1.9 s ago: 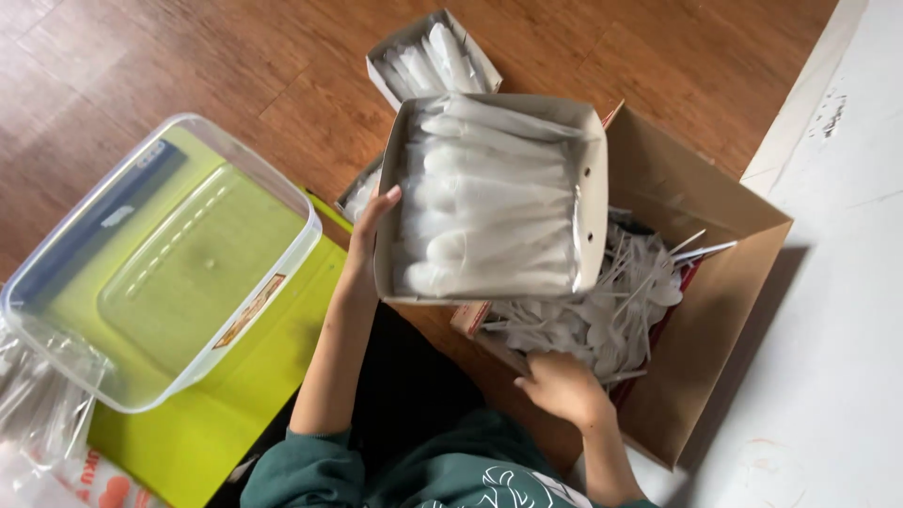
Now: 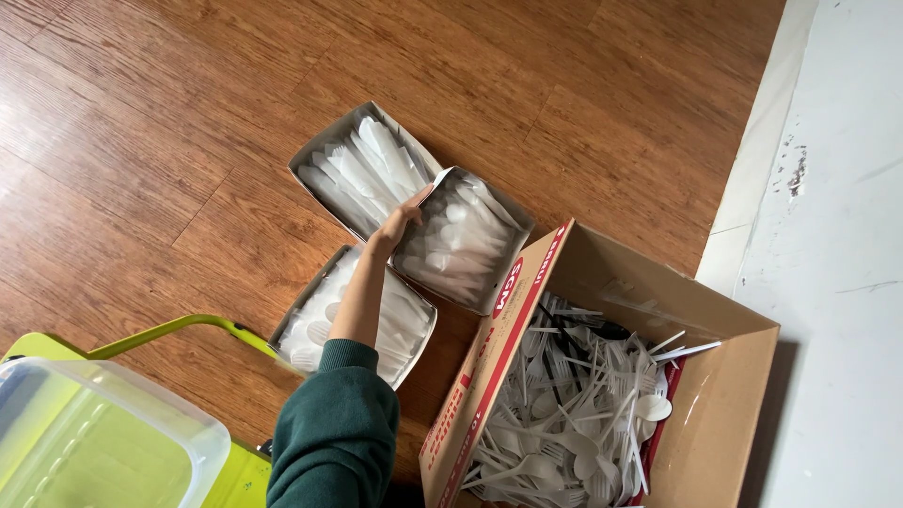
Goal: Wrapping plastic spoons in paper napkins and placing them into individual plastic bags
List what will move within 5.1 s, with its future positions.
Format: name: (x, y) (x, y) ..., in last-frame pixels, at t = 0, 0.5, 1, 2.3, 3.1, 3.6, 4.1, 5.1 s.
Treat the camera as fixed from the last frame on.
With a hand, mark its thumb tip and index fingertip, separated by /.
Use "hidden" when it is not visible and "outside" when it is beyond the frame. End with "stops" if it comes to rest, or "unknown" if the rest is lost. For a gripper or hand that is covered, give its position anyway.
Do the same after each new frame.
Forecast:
paper tray of wrapped cutlery: (460, 240) (463, 245) (457, 238) (438, 322) stops
left hand: (420, 223)/(439, 181) (406, 225)/(412, 195) (401, 203)/(404, 196) (468, 406)/(482, 374) (444, 457)/(445, 457) (517, 427)/(532, 421) (469, 420)/(484, 410) (538, 491)/(535, 484)

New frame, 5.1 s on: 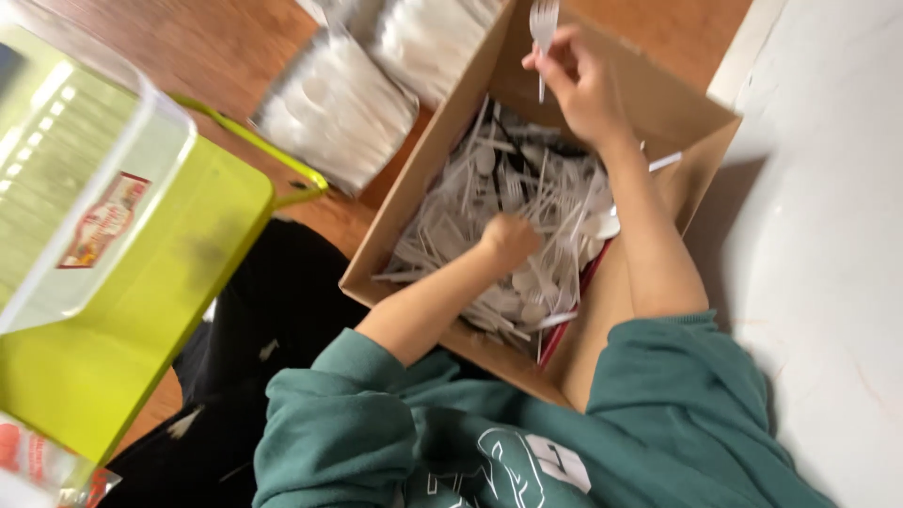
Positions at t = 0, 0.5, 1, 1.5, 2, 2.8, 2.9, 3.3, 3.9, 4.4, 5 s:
clear plastic container: (63, 162) (63, 162) (63, 162) (63, 162) (63, 162) outside outside outside outside stops
white plastic fork and spoon pair: (542, 42) (541, 33) (485, 73) (471, 89) (469, 103) (459, 116) (457, 113) (460, 109) (442, 72) outside outside
left hand: (517, 250)/(514, 249) (508, 253)/(499, 249) (474, 104)/(462, 73) (453, 83)/(456, 57) (241, 174)/(103, 73) outside outside outside outside outside outside
right hand: (538, 57)/(543, 59) (541, 45)/(534, 36) (515, 82)/(500, 69) (496, 104)/(479, 87) (492, 112)/(473, 98) (483, 124)/(465, 113) (482, 123)/(464, 110) (481, 119)/(465, 104) (445, 93)/(451, 84) outside outside

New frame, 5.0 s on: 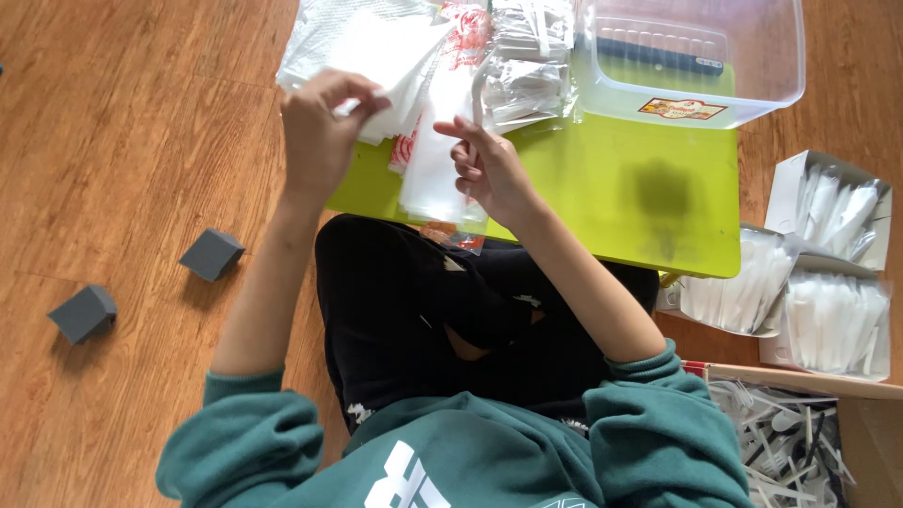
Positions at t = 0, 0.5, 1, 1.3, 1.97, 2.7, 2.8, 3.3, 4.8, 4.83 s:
white plastic fork and spoon pair: (478, 120) (602, 145) (607, 287) (690, 285) (628, 299) (725, 314) (724, 316) (731, 320) (732, 294) (729, 293)
white paper napkin: (388, 59) (529, 173) (580, 230) (589, 213) (586, 234) (603, 223) (600, 227) (613, 237) (593, 222) (594, 222)
left hand: (393, 101)/(384, 95) (512, 220)/(501, 189) (554, 240)/(547, 242) (508, 227)/(502, 220) (540, 244)/(521, 217) (519, 238)/(488, 217) (518, 236)/(486, 217) (559, 284)/(555, 228) (472, 165)/(472, 163) (472, 165)/(472, 163)
right hand: (459, 121)/(436, 127) (552, 177)/(547, 170) (576, 252)/(598, 238) (646, 249)/(637, 250) (577, 261)/(584, 256) (688, 277)/(690, 289) (684, 275)/(687, 286) (685, 268)/(689, 273) (671, 272)/(675, 275) (670, 271)/(673, 274)

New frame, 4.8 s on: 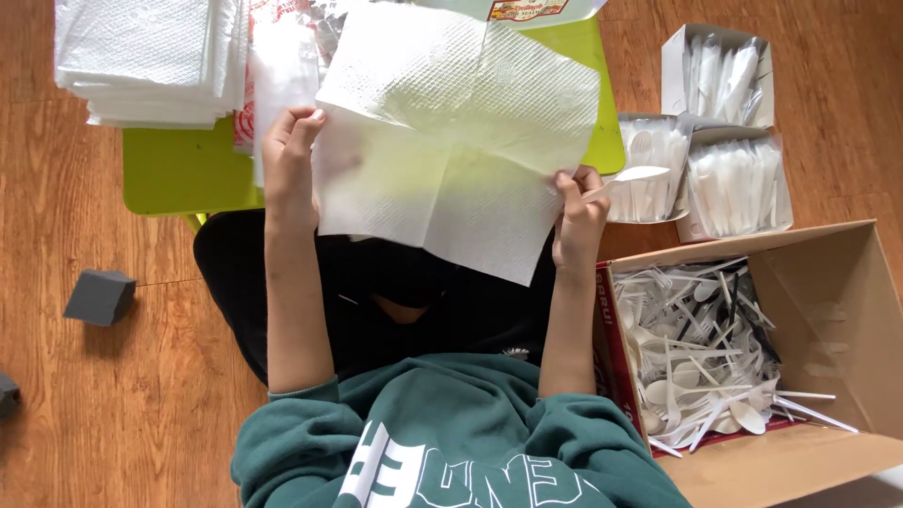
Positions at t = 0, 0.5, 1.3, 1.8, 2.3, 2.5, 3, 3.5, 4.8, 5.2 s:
white plastic fork and spoon pair: (618, 179) (606, 173) (589, 178) (614, 129) (581, 93) (599, 97) (648, 114) (661, 125) (511, 198) (530, 154)
white paper napkin: (456, 141) (451, 146) (515, 147) (500, 139) (445, 171) (450, 178) (444, 189) (486, 167) (463, 200) (463, 150)
left hand: (321, 114)/(322, 112) (360, 104)/(340, 73) (444, 160)/(460, 111) (534, 213)/(504, 93) (345, 104)/(370, 110) (291, 124)/(360, 119) (353, 188)/(334, 147) (446, 155)/(449, 146) (454, 168)/(470, 159) (437, 107)/(448, 102)
right hand: (561, 173)/(566, 176) (551, 171)/(556, 179) (621, 146)/(563, 126) (562, 141)/(547, 86) (537, 116)/(541, 128) (539, 111)/(536, 120) (571, 130)/(572, 128) (585, 130)/(586, 135) (493, 184)/(495, 179) (537, 142)/(537, 137)

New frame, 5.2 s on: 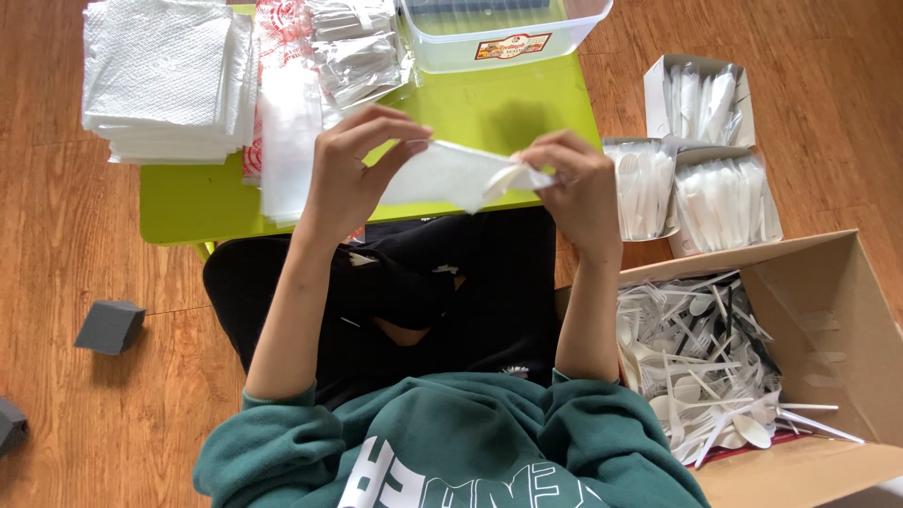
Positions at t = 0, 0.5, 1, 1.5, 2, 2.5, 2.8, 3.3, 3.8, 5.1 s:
white plastic fork and spoon pair: (514, 178) (516, 197) (513, 144) (458, 156) (443, 159) (438, 159) (439, 160) (445, 163) (444, 151) (453, 148)
white paper napkin: (451, 176) (476, 159) (481, 130) (489, 122) stops
left hand: (425, 138)/(434, 134) (440, 199)/(443, 201) (484, 211)/(479, 186) (441, 160)/(399, 118) (423, 148)/(411, 136) (416, 148)/(411, 127) (415, 148)/(412, 128) (424, 153)/(418, 128) (419, 140)/(412, 118) (425, 148)/(409, 120)
right hand: (520, 167)/(519, 163) (528, 191)/(524, 185) (530, 175)/(531, 138) (483, 173)/(478, 157) (470, 180)/(464, 165) (465, 174)/(461, 166) (472, 170)/(464, 160) (483, 178)/(474, 169) (495, 176)/(483, 162) (506, 164)/(500, 157)

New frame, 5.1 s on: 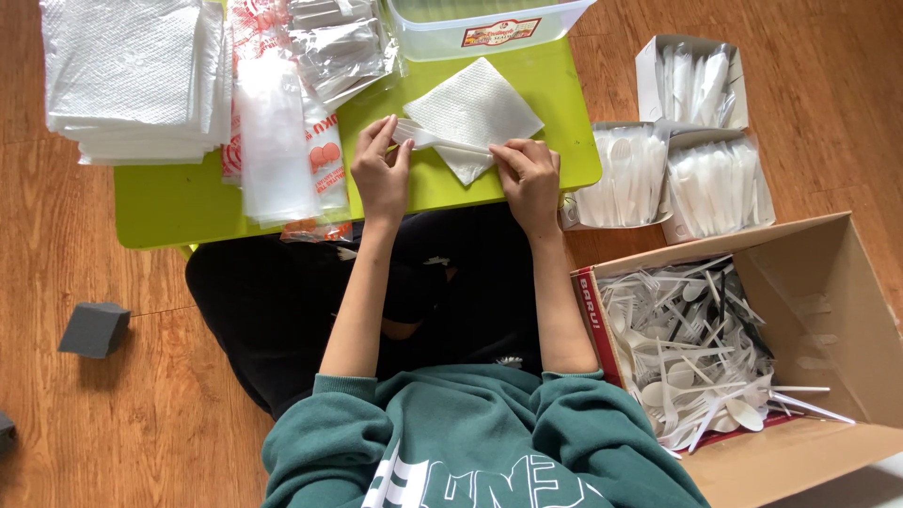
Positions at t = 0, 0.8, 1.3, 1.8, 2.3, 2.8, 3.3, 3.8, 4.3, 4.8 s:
single white plastic utensil: hidden hidden hidden hidden hidden hidden hidden (674, 297) (707, 299) (708, 294)
left hand: (411, 142)/(393, 113) (410, 143)/(396, 118) (497, 152)/(517, 139) (728, 305)/(734, 302) (665, 337)/(655, 341) (697, 314)/(692, 316) (712, 288)/(713, 292) (711, 282)/(714, 277) (770, 272)/(763, 273) (777, 264)/(766, 264)
right hand: (496, 156)/(489, 149) (462, 241)/(471, 216) outside (816, 275)/(831, 266) (758, 301)/(761, 292) (756, 303)/(761, 297) (727, 312)/(718, 306) (732, 307)/(729, 298) (672, 296)/(669, 296) (634, 287)/(648, 288)

